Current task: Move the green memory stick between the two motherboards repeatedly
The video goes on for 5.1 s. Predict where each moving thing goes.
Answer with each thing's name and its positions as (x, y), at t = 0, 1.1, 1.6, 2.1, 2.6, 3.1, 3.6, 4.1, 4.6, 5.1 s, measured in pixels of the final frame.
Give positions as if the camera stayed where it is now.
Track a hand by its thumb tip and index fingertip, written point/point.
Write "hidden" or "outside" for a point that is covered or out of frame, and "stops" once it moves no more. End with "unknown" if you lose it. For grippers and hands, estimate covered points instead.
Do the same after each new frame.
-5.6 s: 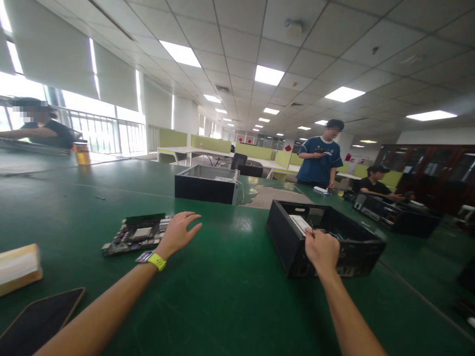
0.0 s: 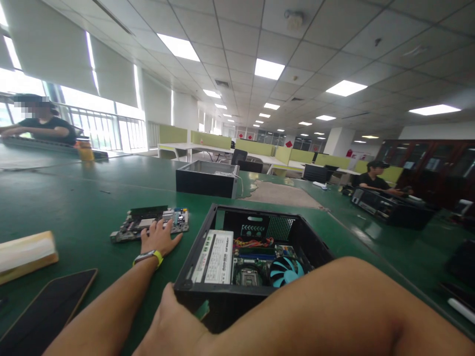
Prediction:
black computer case with blue fan: hidden (304, 241) (329, 232) (341, 229) (348, 227) stops
bare motherboard: (150, 225) (153, 226) (153, 225) (152, 225) (153, 226) (160, 225) (227, 252) (271, 294) (271, 297) (273, 298)
green memory stick: hidden (223, 264) (270, 241) (298, 238) (292, 236) (286, 233) (280, 231) (293, 236) (316, 237) (318, 235)
left hand: (181, 233)/(172, 221) (180, 232)/(172, 221) (180, 231)/(174, 222) (180, 231)/(173, 222) (180, 231)/(173, 224) (177, 229)/(177, 221) (242, 267)/(242, 263) (296, 316)/(289, 309) (249, 258)/(251, 253) (249, 259)/(251, 258)

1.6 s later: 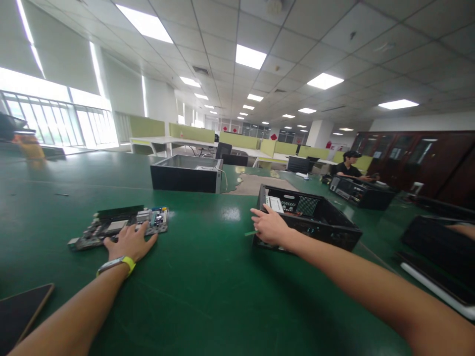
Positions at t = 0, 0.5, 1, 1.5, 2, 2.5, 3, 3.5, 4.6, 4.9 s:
black computer case with blue fan: (306, 220) (317, 216) (323, 213) stops
bare motherboard: (121, 228) (120, 229) (121, 230) (129, 228) (207, 248) (253, 284) (253, 286) stops
green memory stick: (252, 233) (280, 228) (274, 226) (268, 224) (262, 222) (274, 226) (295, 225) (296, 223) hidden hidden
green memory stick: (120, 212) (120, 212) (120, 212) (120, 212) (120, 212) (120, 212) (120, 212) (120, 212) (244, 253) (243, 251)
left hand: (156, 232)/(148, 223) (155, 232)/(147, 223) (155, 232)/(148, 225) (151, 230)/(152, 222) (224, 262)/(225, 258) (276, 301)/(270, 295) (231, 252)/(234, 247) (231, 252)/(234, 251) (229, 253)/(232, 250) (227, 252)/(231, 252)
right hand: (256, 234)/(258, 232) (282, 229)/(281, 227) (306, 228)/(305, 228) (303, 225)/(305, 228) (261, 220)/(265, 225) (263, 223)/(270, 235) (281, 222)/(286, 235) (281, 222)/(286, 235) (254, 244)/(259, 248) (257, 249)/(259, 251)

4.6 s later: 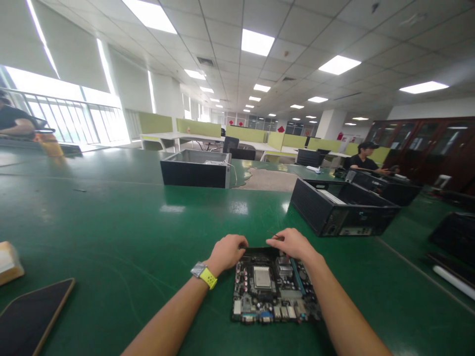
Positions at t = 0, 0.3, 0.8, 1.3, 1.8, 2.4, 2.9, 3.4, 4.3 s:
black computer case with blue fan: (344, 208) (344, 208) (344, 208) (344, 208) (344, 208) (344, 208) (344, 208) (343, 209) (292, 261)
bare motherboard: (273, 287) (273, 287) (273, 287) (273, 287) (273, 287) (273, 287) (273, 287) (274, 282) (166, 222)
green memory stick: hidden hidden hidden hidden hidden hidden (293, 224) (330, 201) (228, 268)
green memory stick: (260, 251) (258, 250) (259, 251) (257, 248) (258, 250) (257, 251) (153, 207) stops
left hand: (243, 250)/(246, 247) (242, 249)/(245, 249) (243, 251)/(244, 249) (243, 251)/(245, 242) (240, 251)/(242, 251) (239, 253)/(239, 253) (259, 256)/(256, 247) (294, 318)/(298, 298) (232, 196)/(235, 190)
right hand: (269, 242)/(274, 245) (272, 247)/(274, 249) (272, 245)/(277, 251) (273, 241)/(276, 244) (274, 250)/(274, 250) (274, 249)/(274, 250) (286, 225)/(288, 231) (327, 194)/(330, 197) (225, 271)/(237, 242)

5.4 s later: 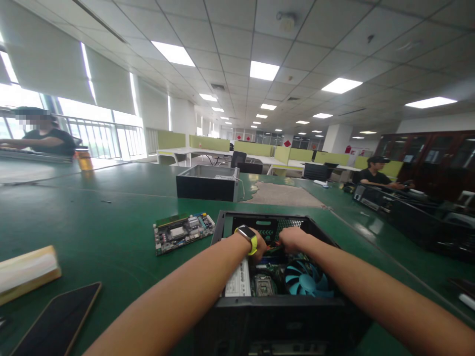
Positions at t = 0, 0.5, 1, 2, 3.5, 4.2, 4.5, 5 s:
black computer case with blue fan: (281, 287) (281, 287) (281, 287) (304, 250) (336, 217) stops
bare motherboard: (183, 232) (183, 232) (183, 232) (184, 233) (251, 292) (256, 301) stops
green memory stick: (273, 247) (273, 250) (263, 256) (230, 272) (266, 256) (277, 252) (272, 254) (268, 255)
green memory stick: (172, 219) (172, 219) (172, 219) (172, 219) (214, 229) (237, 231) (249, 259) (251, 259)
right hand: (290, 253)/(286, 248) (286, 256)/(283, 249) (282, 244)/(284, 241) (230, 284)/(234, 271) (265, 258)/(268, 263) (269, 251)/(269, 260) (266, 253)/(266, 262) (265, 258)/(265, 266)

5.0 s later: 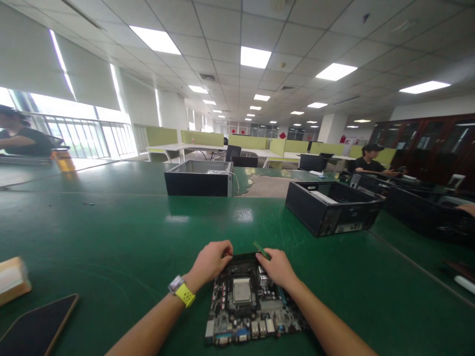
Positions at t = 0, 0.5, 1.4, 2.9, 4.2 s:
green memory stick: (243, 258) (244, 260) (242, 259) (240, 260) (148, 221)
left hand: (228, 258)/(229, 258) (228, 260)/(230, 261) (222, 262)/(227, 260) (217, 265)/(223, 261) unknown

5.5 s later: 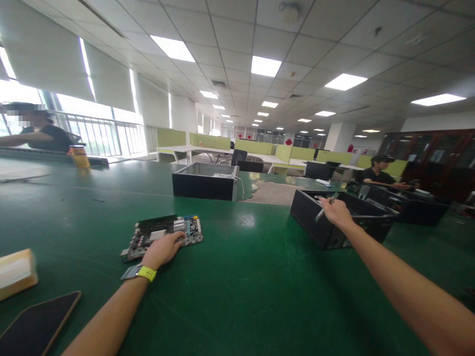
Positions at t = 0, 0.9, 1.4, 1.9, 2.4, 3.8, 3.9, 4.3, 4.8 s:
black computer case with blue fan: (341, 219) (338, 226) (299, 278) (279, 287) (268, 296) stops
green memory stick: (326, 208) (326, 224) (245, 304) (252, 300) (268, 252) (267, 253) (267, 252) (267, 252) (265, 256)
left hand: (183, 242)/(185, 238) (187, 237)/(187, 230) (238, 217)/(239, 213) (270, 246)/(267, 245) (251, 271)/(252, 265) (244, 273)/(248, 267) (243, 274)/(247, 268) (245, 278)/(246, 268) (243, 282)/(246, 271)
right hand: (322, 199)/(323, 205) (324, 215)/(329, 224) (241, 290)/(240, 264) (233, 306)/(220, 309) (281, 266)/(278, 257) (279, 260)/(276, 252) (280, 261)/(277, 252) (283, 264)/(278, 251) (274, 264)/(275, 258)

